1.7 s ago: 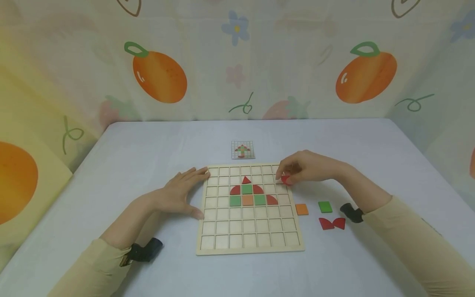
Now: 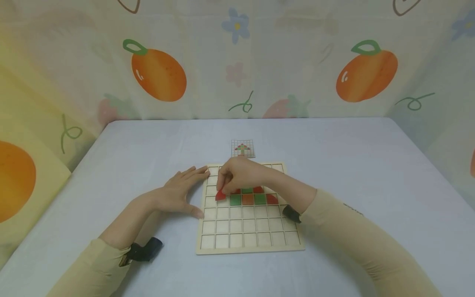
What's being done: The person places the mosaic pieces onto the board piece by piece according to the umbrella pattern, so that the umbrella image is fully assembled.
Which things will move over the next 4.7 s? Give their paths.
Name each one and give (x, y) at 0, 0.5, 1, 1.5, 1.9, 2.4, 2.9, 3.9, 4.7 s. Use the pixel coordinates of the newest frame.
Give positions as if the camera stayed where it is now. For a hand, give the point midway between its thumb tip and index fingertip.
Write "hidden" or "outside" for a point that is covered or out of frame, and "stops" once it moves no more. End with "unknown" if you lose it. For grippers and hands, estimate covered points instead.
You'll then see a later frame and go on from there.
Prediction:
right hand: (218, 191) (222, 197) (222, 197) (222, 195) (233, 181) (264, 171) (298, 178) (319, 202) (319, 203)

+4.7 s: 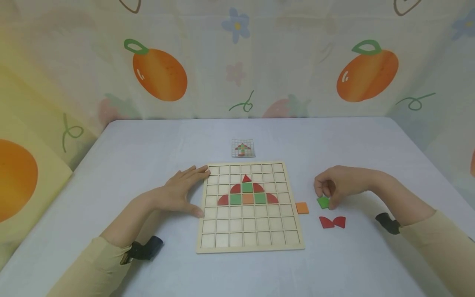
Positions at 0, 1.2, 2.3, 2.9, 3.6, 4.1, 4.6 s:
green square tile: (324, 202) (306, 188) (261, 192) (248, 204) (248, 210) stops
right hand: (319, 203) (301, 183) (259, 188) (245, 199) (245, 206) (245, 205) (253, 199)

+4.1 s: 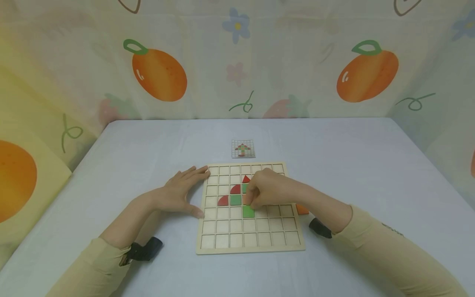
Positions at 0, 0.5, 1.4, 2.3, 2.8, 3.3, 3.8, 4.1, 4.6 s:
orange square tile: (302, 210) (302, 210) (302, 210) (302, 210) (302, 209) (302, 209) (302, 209) (301, 206) (297, 202)
right hand: (245, 206) (253, 200) (291, 196) (300, 206) (300, 208) (301, 208) (299, 205) (298, 202) (289, 200)

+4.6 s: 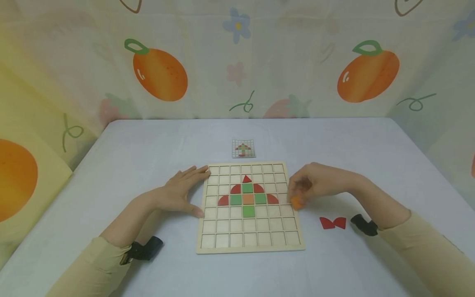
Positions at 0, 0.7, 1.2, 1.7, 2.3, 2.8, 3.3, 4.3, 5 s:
orange square tile: (297, 202) (271, 204) (254, 209) (248, 220) (250, 225) stops
right hand: (289, 200) (263, 202) (246, 207) (244, 214) (245, 219) (246, 220) (246, 219) (280, 194) (314, 213)

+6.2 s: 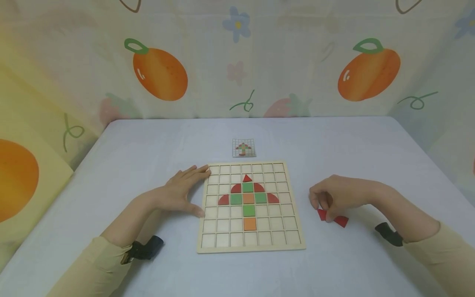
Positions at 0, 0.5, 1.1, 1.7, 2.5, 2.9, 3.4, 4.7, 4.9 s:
red quarter-circle tile: (323, 215) (321, 214) (310, 209) (289, 209) (256, 221) (252, 233) (252, 238) stops
right hand: (317, 214) (316, 214) (301, 207) (282, 207) (252, 218) (247, 229) (249, 233) (252, 227) (258, 217)

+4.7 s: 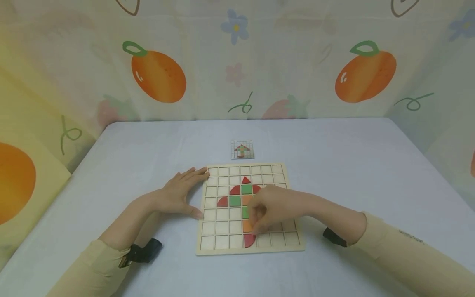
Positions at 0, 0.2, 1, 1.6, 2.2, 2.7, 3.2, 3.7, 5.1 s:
red quarter-circle tile: (340, 221) (340, 221) (340, 221) (339, 222) (337, 221) (334, 220) (319, 208) (296, 196) (235, 218)
right hand: (251, 229) (257, 219) (312, 206) (335, 219) (334, 221) (331, 219) (315, 207) (292, 198) (230, 218)

